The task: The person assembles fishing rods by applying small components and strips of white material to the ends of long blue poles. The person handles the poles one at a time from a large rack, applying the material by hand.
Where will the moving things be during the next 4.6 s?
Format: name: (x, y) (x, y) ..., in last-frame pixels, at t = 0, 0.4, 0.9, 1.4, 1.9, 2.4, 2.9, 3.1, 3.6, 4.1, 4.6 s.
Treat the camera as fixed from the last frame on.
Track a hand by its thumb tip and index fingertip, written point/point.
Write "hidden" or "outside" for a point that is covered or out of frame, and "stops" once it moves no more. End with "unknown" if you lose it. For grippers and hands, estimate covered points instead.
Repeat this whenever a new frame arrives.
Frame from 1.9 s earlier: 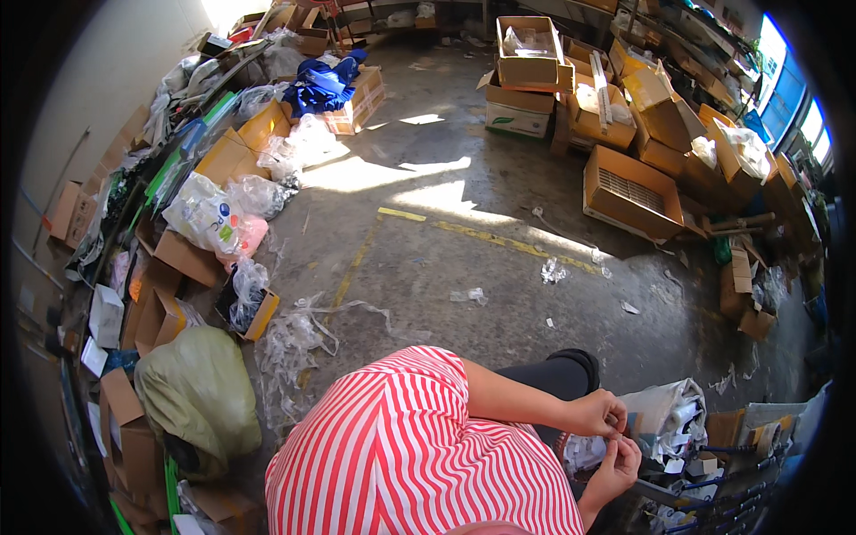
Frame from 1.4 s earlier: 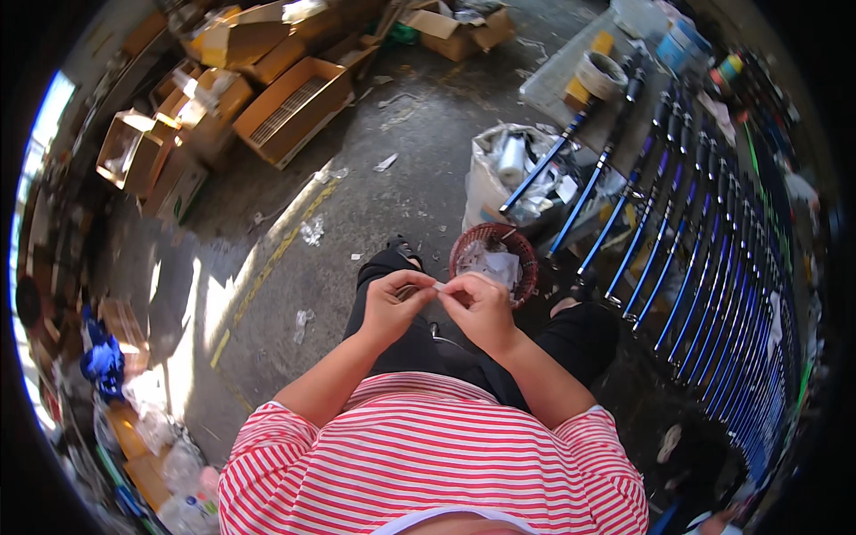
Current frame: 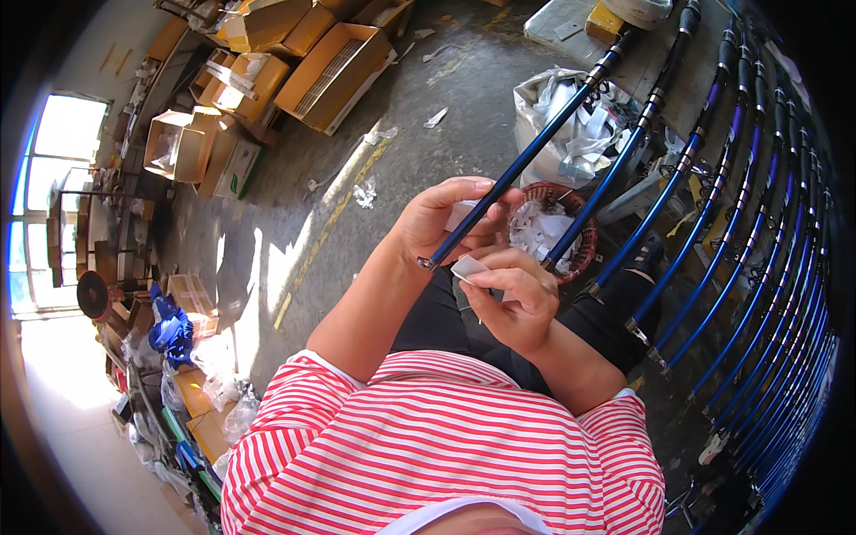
white paper piece: (464, 214) (462, 215) (465, 216) (465, 218) (464, 220) (463, 221) (480, 195) stops
left hand: (476, 180)/(514, 194) (480, 182)/(517, 198) (484, 184)/(518, 198) (485, 188)/(512, 198) (486, 191)/(513, 198) (488, 198)/(509, 199) (491, 201)/(510, 203) (494, 201)/(512, 203) (496, 203)/(516, 205) (504, 210)/(503, 206) (518, 221)/(503, 203)

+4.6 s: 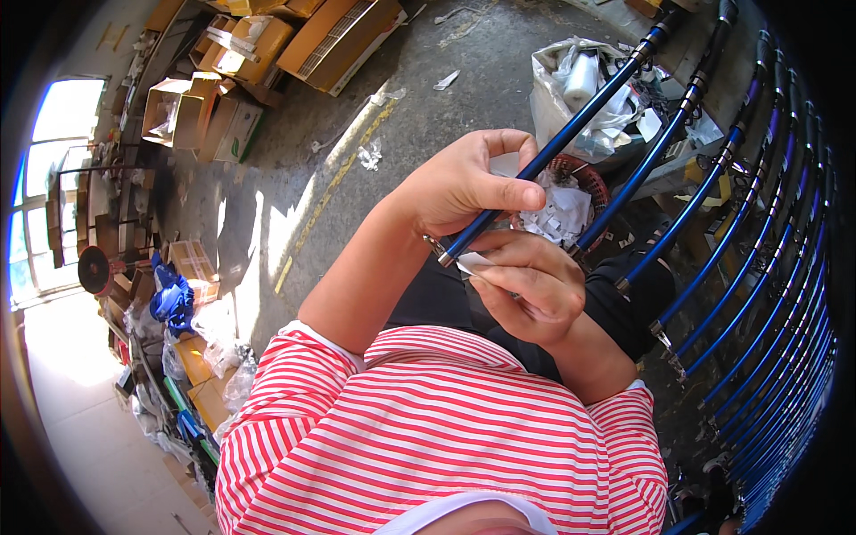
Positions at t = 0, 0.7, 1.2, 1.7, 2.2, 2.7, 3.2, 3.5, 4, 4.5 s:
small folded white paper: (472, 262) (496, 279) (570, 307) (544, 303) (537, 302) (533, 306) (531, 307) stops
white paper piece: (504, 165) (505, 165) (574, 208) (541, 241) (538, 243) (538, 242) (562, 219) (564, 219) (564, 221) (570, 224)
left hand: (544, 201)/(524, 176) (521, 117)/(536, 162) (602, 166)/(626, 192) (557, 212)/(595, 226) (554, 215)/(595, 226) (560, 216)/(597, 227) (563, 224)/(592, 228) (564, 230)/(592, 236) (567, 239)/(585, 242) (580, 247)/(583, 247)
right hand: (480, 272)/(486, 268) (490, 289)/(504, 283) (559, 309)/(578, 314) (535, 315)/(552, 314) (529, 313)/(548, 312) (529, 314)/(548, 317) (526, 316)/(545, 317) stops

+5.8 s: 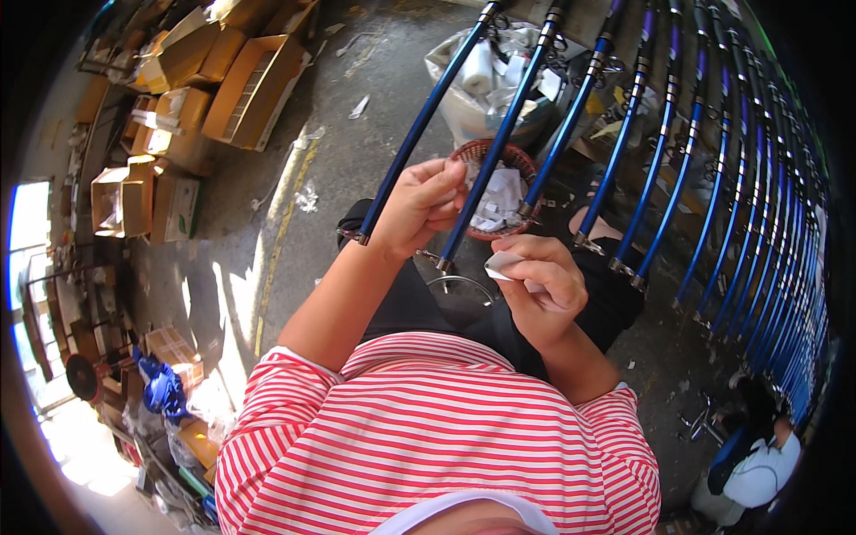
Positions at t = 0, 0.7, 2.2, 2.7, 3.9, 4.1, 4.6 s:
blue fishing rod: (582, 96) (582, 96) (580, 105) (578, 106) (580, 115) (580, 115) (571, 105)
small folded white paper: (502, 263) (510, 287) (502, 295) (488, 302) (490, 307) (489, 306) (555, 309)
white paper piece: hidden hidden (497, 233) (491, 238) hidden hidden (541, 210)
left hand: (455, 164)/(458, 187) (498, 293)/(503, 285) (506, 203)/(549, 207) (498, 210)/(539, 209) (509, 218)/(523, 230) (506, 219)/(516, 228) (543, 162)/(565, 198)
right hand: (492, 270)/(504, 266) (506, 296)/(520, 297) (506, 301)/(516, 299) (493, 311)/(502, 306) (495, 315)/(504, 309) (495, 315)/(503, 307) (551, 318)/(562, 316)

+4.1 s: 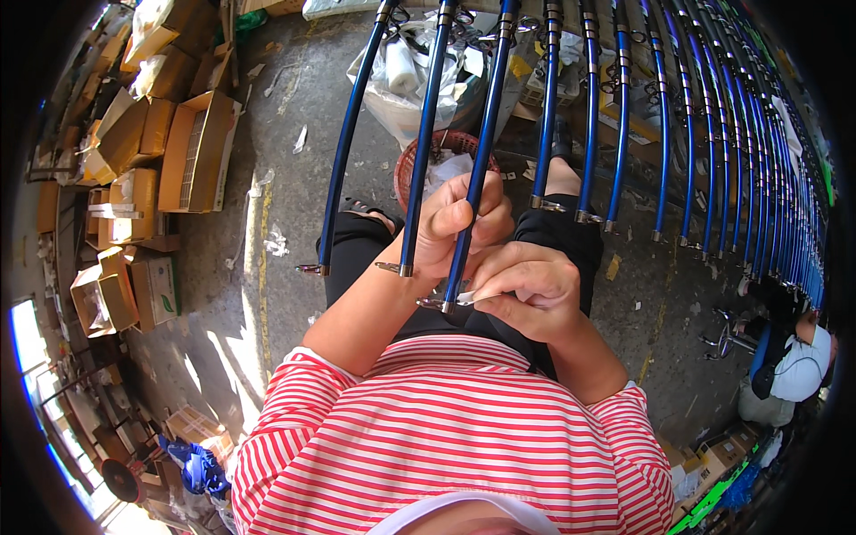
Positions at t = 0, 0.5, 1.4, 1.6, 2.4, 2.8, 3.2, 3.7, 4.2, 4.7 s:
blue fishing rod: (551, 83) (551, 83) (557, 99) (558, 99) (556, 102) (559, 103) (542, 95) stops
blue fishing rod: (593, 96) (593, 96) (593, 96) (593, 96) (593, 96) (593, 96) (593, 96) (600, 114) stops
small folded white paper: (467, 297) (534, 280) (519, 290) (517, 292) (517, 296) (516, 298) (569, 279) (563, 282) (553, 288) (552, 291)
white paper piece: hidden (492, 187) (495, 242) (494, 242) (507, 214) (526, 197) (544, 181) (535, 236) (531, 239) (541, 211)
left hand: (454, 208)/(471, 212) (480, 138)/(512, 168) (499, 216)/(538, 210) (499, 217)/(534, 214) (517, 230)/(522, 228) (526, 233)/(518, 224) (539, 139)/(561, 169) (540, 201)/(574, 199) (536, 213)/(569, 206) (543, 220)/(562, 214)
right hand: (476, 305)/(480, 294) (532, 291)/(543, 285) (522, 297)/(532, 291) (523, 299)/(532, 294) (522, 304)/(531, 294) (523, 304)/(531, 293) (568, 287)/(577, 283) (566, 289)/(575, 283) (556, 297)/(567, 290) (556, 300)/(565, 291)

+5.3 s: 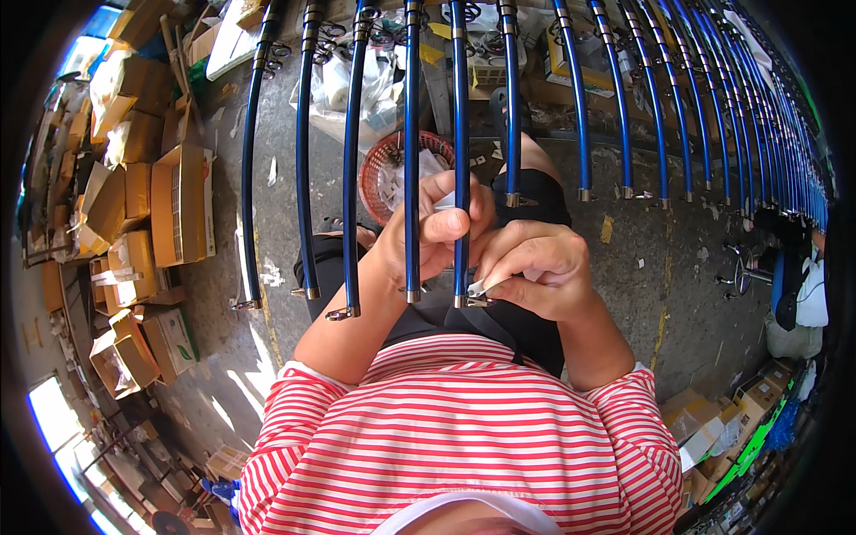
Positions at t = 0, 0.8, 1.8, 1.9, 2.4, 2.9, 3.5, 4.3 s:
blue fishing rod: (514, 78) (514, 78) (514, 78) (514, 78) (514, 78) (514, 78) (517, 58) (514, 69)
small folded white paper: (477, 288) (521, 224) (431, 238) (425, 239) (524, 252) (566, 254) (557, 253) (519, 292)
white paper piece: (445, 201) hidden (402, 262) hidden hidden hidden hidden hidden
left hand: (453, 221)/(475, 212) (411, 176)/(442, 208) (395, 228)/(409, 240) (401, 230)/(414, 241) (516, 264)/(517, 262) (491, 192)/(505, 185) (474, 169)/(517, 162) (481, 205)/(525, 187)
right hand: (483, 294)/(492, 281) (514, 235)/(516, 228) (413, 250)/(408, 243) (421, 239)/(420, 234) (531, 267)/(527, 259) (570, 264)/(575, 257) (561, 270)/(569, 258) (526, 301)/(530, 291)

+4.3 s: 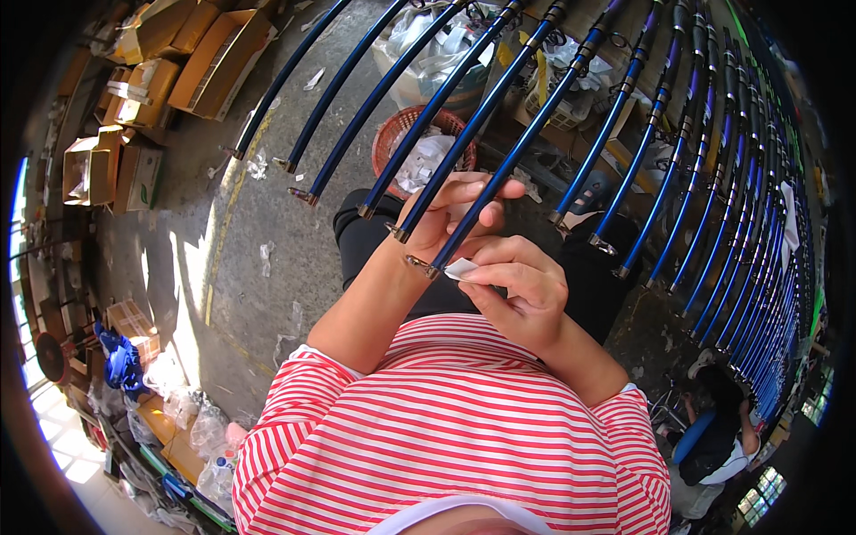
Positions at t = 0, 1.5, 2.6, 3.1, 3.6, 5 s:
blue fishing rod: (562, 88) (561, 87) (561, 86) (575, 101) stops
blue fishing rod: (619, 104) (619, 104) (619, 104) (619, 104) (594, 118) (617, 126)
small folded white paper: (461, 269) (456, 273) (456, 277) (521, 275) (548, 287) (548, 289)
white paper piece: hidden hidden hidden (505, 195) hidden (519, 229)
left hand: (472, 179)/(517, 188) (477, 195)/(507, 201) (501, 210)/(492, 207) (511, 149)/(529, 184) (528, 188)/(539, 202) (533, 193)/(567, 209)
right hand: (463, 282)/(471, 272) (456, 286)/(464, 277) (459, 288)/(464, 278) (515, 288)/(529, 283) (545, 295)/(562, 291) (538, 296)/(553, 290)

